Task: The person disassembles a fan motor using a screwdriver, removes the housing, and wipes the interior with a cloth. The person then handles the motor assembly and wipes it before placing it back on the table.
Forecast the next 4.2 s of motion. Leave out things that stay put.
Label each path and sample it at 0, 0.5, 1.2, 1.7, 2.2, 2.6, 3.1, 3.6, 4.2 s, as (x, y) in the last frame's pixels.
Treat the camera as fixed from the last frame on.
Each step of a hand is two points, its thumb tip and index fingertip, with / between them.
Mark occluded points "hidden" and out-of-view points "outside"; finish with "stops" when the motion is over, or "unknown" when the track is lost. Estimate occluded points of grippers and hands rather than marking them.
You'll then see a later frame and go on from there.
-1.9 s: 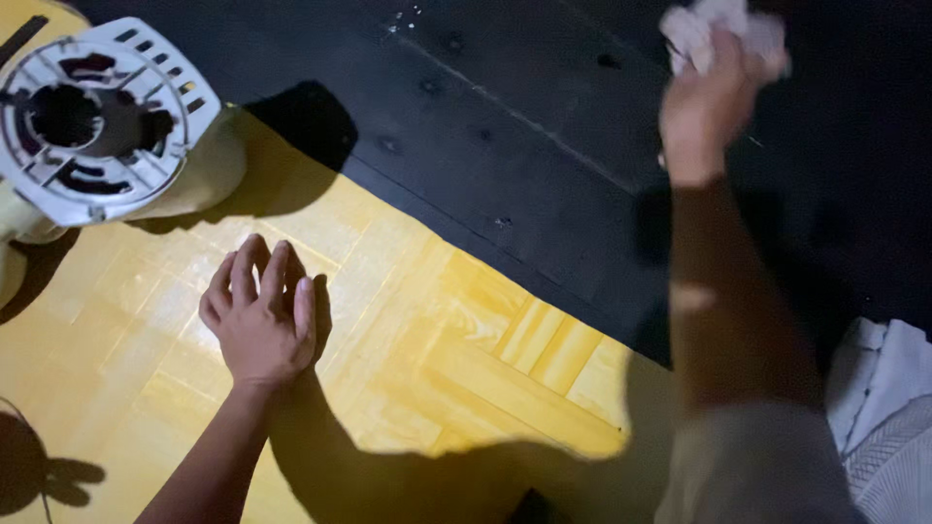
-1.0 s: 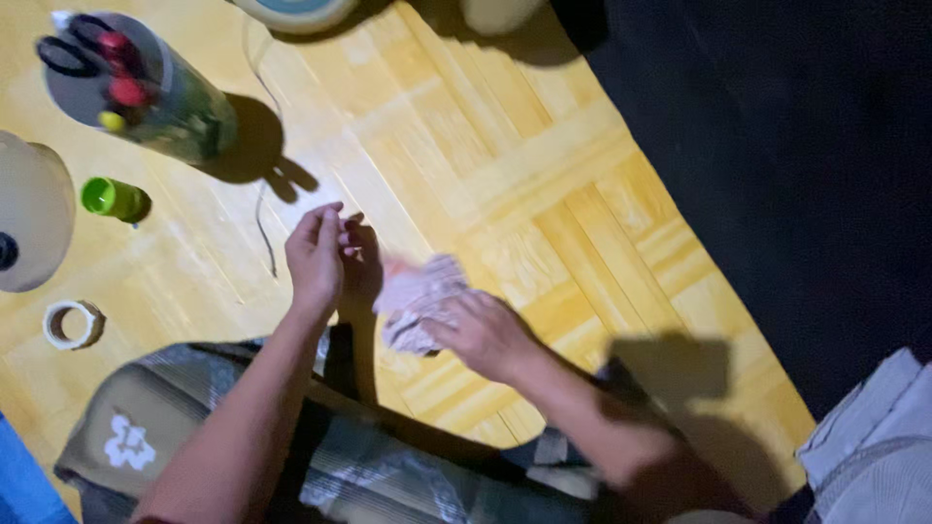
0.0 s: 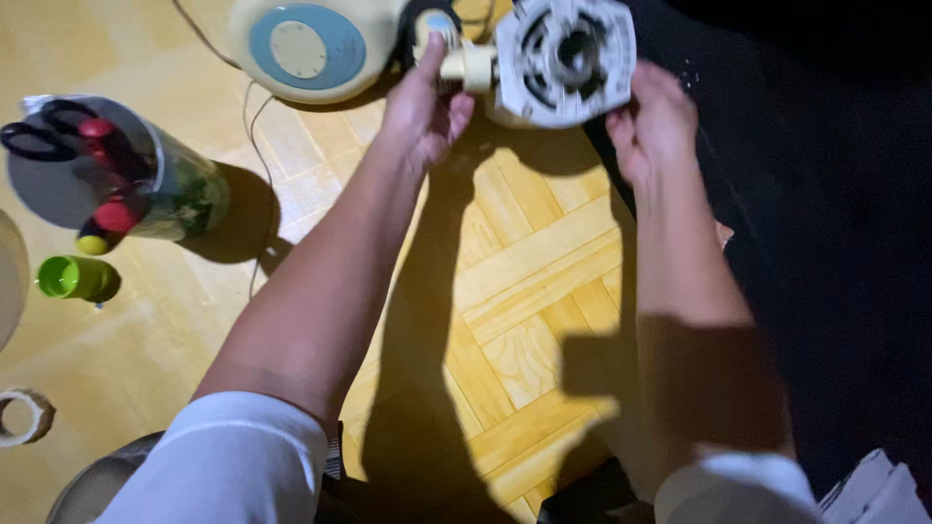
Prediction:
fan motor assembly with cream base: (553, 61) (483, 363) (402, 366) (359, 447) (359, 447) (359, 447) (359, 447) (372, 408) (373, 439)
red and black screwdriver: (105, 143) (105, 143) (105, 143) (105, 143) (105, 143) (117, 175) (361, 141) (605, 475) (466, 507)
left hand: (434, 32)/(461, 58) (403, 232)/(423, 253) (306, 330)/(325, 313) (86, 351)/(109, 329) (58, 345)/(59, 346) (133, 363)/(145, 346) (308, 390)/(313, 359) (365, 425)/(310, 321) (380, 446)/(340, 343)
right hand: (639, 68)/(623, 61) (574, 388)/(563, 378) (475, 431)/(453, 410) (289, 441)/(271, 433) outside (33, 192)/(63, 144) (369, 136)/(366, 166) outside/(639, 521) outside

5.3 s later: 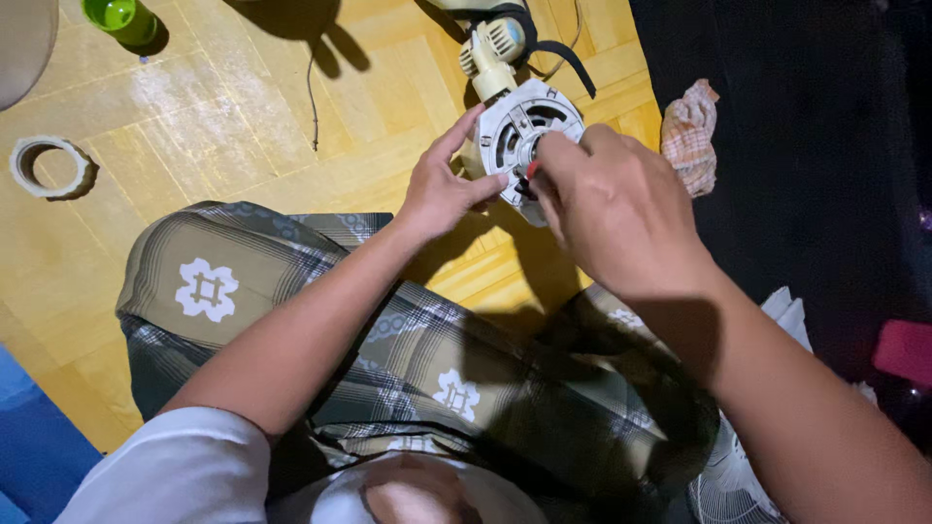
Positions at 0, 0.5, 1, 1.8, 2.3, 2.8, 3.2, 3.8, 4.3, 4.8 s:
red and black screwdriver: (536, 170) (539, 170) (543, 171) (551, 176) (553, 172) (555, 175) (549, 179) (552, 179) (559, 169) (559, 177)
left hand: (503, 184)/(479, 108) (502, 184)/(477, 108) (506, 181)/(480, 99) (500, 186)/(476, 111) (507, 183)/(481, 100) (507, 184)/(468, 99) (513, 198)/(506, 170) stops
right hand: (538, 182)/(557, 170) (543, 189)/(542, 177) (526, 207)/(542, 144) (559, 205)/(560, 134) (560, 208)/(568, 128) (564, 203)/(569, 134) (552, 194)/(549, 139) (553, 210)/(561, 137) (545, 207)/(564, 139) (549, 204)/(579, 140)

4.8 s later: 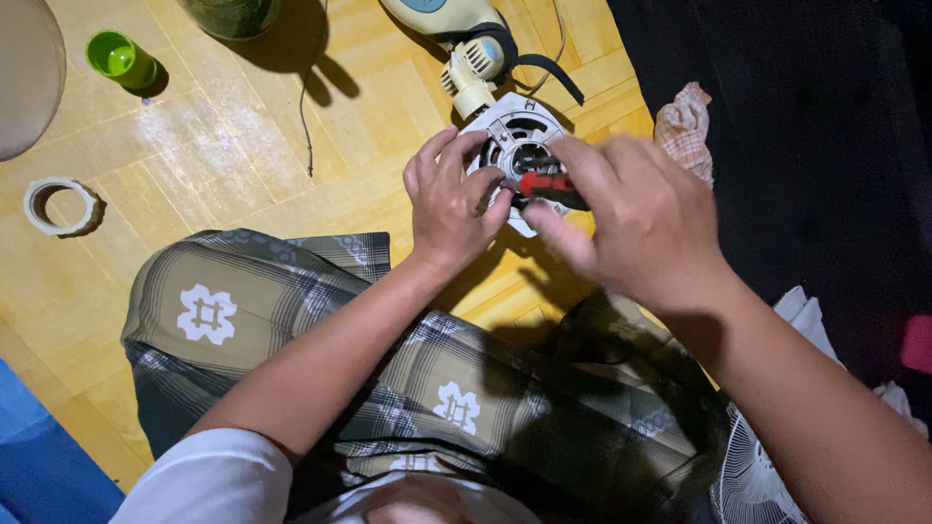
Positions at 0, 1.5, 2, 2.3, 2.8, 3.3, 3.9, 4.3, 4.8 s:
red and black screwdriver: (545, 185) (674, 178) (651, 208) (662, 206) (654, 202) (619, 191) (617, 189) (612, 186) (605, 183)
left hand: (503, 195)/(497, 181) (489, 177)/(479, 176) (430, 177)/(423, 181) (432, 163)/(422, 162) (475, 152)/(464, 140) (511, 200)/(453, 119) (499, 189)/(454, 111) stops
right hand: (538, 212)/(562, 149) (742, 171)/(733, 176) (704, 207)/(690, 211) (710, 201)/(701, 205) (683, 200)/(699, 196) (637, 185)/(662, 178) (655, 180)/(661, 183) (648, 172)/(652, 177) (633, 168)/(643, 183)

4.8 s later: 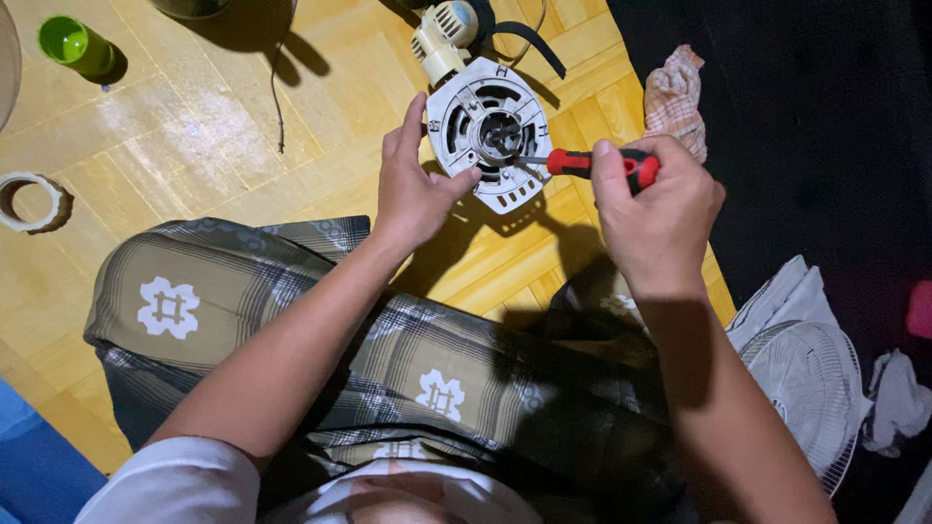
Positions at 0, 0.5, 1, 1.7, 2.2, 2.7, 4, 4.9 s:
red and black screwdriver: (577, 163) (555, 144) (537, 165) (580, 162) (571, 164) (557, 149) (524, 151) (549, 152)
right hand: (605, 144)/(618, 161) (523, 131)/(579, 143) (534, 191)/(541, 148) (618, 146)/(630, 156) (601, 155)/(621, 160) (534, 141)/(585, 140) (536, 146)/(571, 137) (532, 177)/(555, 103)

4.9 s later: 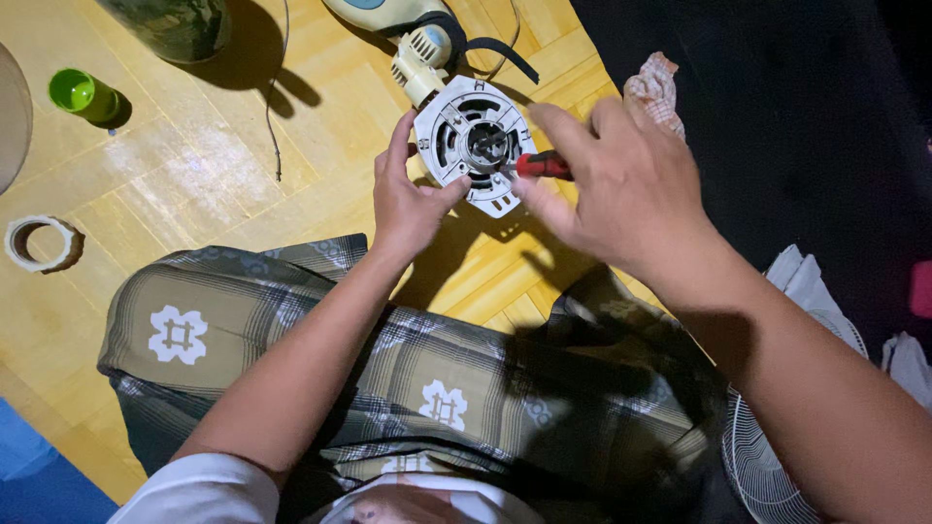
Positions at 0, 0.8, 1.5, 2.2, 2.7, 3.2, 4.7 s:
red and black screwdriver: (540, 164) (539, 161) (544, 163) (554, 159) (550, 163) (545, 162) (575, 200)
left hand: (463, 186)/(407, 112) (461, 184)/(405, 110) (460, 188)/(405, 115) (462, 188)/(406, 116) (462, 187)/(406, 113) (463, 188)/(405, 112) (498, 230)/(487, 193)
right hand: (526, 188)/(542, 118) (531, 180)/(548, 134) (530, 183)/(556, 143) (526, 170)/(558, 134) (526, 170)/(548, 129) (535, 169)/(549, 131) (596, 212)/(604, 161)

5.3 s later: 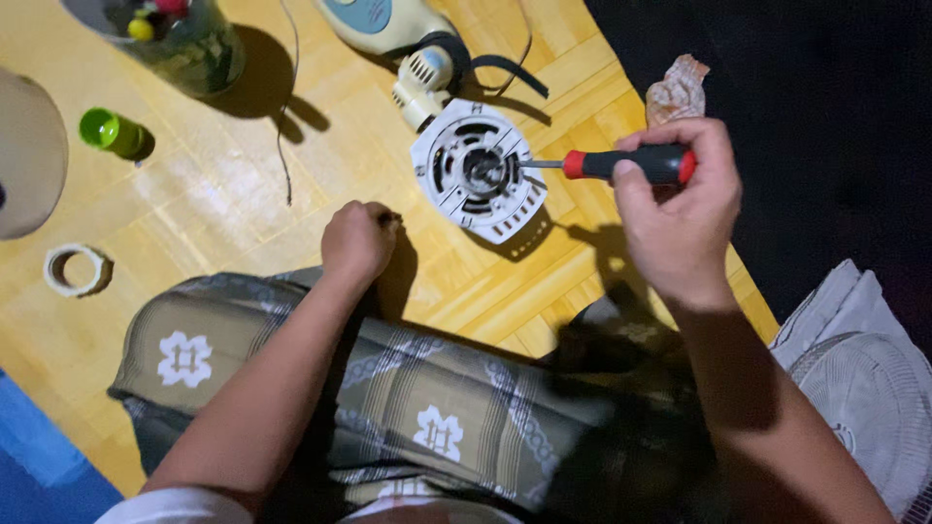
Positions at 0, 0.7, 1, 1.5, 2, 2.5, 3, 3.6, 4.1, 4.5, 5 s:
fan motor assembly with cream base: (476, 166) (476, 186) (475, 185) (474, 184) (470, 182) (470, 184) (473, 173) (467, 174) stops
red and black screwdriver: (601, 164) (576, 142) (568, 141) (547, 146) (497, 154) (495, 167) (511, 149) (512, 149) (529, 118) (563, 122) (562, 135)
left hand: (397, 222)/(389, 217) (497, 233)/(446, 129) (497, 232)/(449, 136) (497, 231)/(449, 138) (493, 229)/(448, 145) (492, 232)/(446, 153) (419, 182)/(397, 154) (414, 176)/(407, 159) stops
right hand: (626, 166)/(647, 137) (587, 131)/(621, 110) (573, 131)/(606, 108) (532, 141)/(574, 110) (490, 166)/(522, 154) (501, 188)/(500, 167) (505, 183)/(501, 124) (513, 163)/(492, 83) (497, 130)/(543, 102) (579, 102)/(594, 102) (576, 111)/(594, 111)

